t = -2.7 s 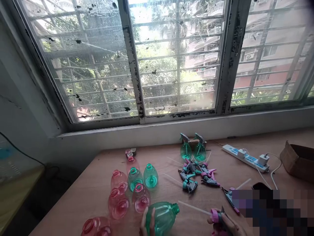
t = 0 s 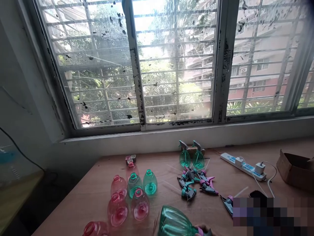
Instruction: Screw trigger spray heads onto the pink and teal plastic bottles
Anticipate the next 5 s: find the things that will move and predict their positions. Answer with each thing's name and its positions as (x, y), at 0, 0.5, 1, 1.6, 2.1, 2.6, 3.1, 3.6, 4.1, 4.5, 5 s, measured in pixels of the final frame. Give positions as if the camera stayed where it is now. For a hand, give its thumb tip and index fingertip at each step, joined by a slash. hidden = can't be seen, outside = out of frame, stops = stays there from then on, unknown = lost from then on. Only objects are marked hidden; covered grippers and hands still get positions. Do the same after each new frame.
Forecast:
pink and gray trigger spray head: hidden (207, 234) outside outside outside (203, 234) outside outside outside stops

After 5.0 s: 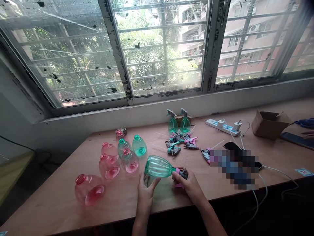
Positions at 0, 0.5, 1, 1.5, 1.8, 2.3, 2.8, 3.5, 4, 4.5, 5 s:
teal ribbed plastic bottle: (158, 167) (159, 169) (158, 173) (157, 169) (158, 169) (160, 169) (158, 170) (158, 171) (156, 172) stops
pink and gray trigger spray head: (182, 174) (182, 175) (182, 177) (180, 174) (181, 176) (185, 176) (182, 178) stops
left hand: (159, 175)/(150, 166) (159, 177)/(148, 166) (157, 178)/(145, 170) (149, 170)/(145, 166) (154, 171)/(148, 166) (158, 178)/(148, 167) (155, 177)/(147, 167) (153, 177)/(146, 169) (154, 179)/(145, 168) (160, 179)/(148, 169) (153, 178)/(145, 170)
right hand: (173, 173)/(174, 172) (174, 173)/(175, 172) (171, 174)/(172, 174) (170, 173)/(173, 172) (172, 173)/(174, 172) (175, 174)/(176, 174) (172, 177)/(174, 175) (172, 178)/(173, 176) stops

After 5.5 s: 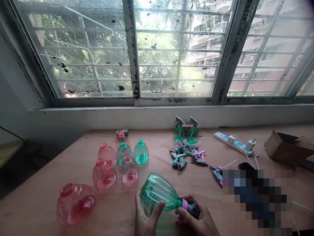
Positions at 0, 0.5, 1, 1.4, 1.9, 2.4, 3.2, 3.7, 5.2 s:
teal ribbed plastic bottle: (161, 193) (165, 192) (165, 189) (168, 187) (167, 188) (164, 191) (164, 188) (164, 186) (163, 189)
pink and gray trigger spray head: (191, 208) (196, 206) (196, 206) (198, 204) (197, 203) (196, 207) (195, 205) (193, 205) (192, 208)
left hand: (160, 199)/(147, 185) (166, 202)/(151, 184) (165, 201)/(149, 183) (164, 198)/(152, 184) (167, 200)/(152, 186) (165, 200)/(149, 185) (162, 199)/(148, 182) (159, 197)/(148, 183) (164, 199)/(148, 183)
right hand: (180, 207)/(179, 204) (184, 204)/(184, 201) (184, 202)/(184, 199) (186, 200)/(185, 196) (186, 200)/(185, 195) (184, 203)/(184, 198) (183, 203)/(182, 198) (181, 202)/(180, 197) (181, 206)/(181, 198)

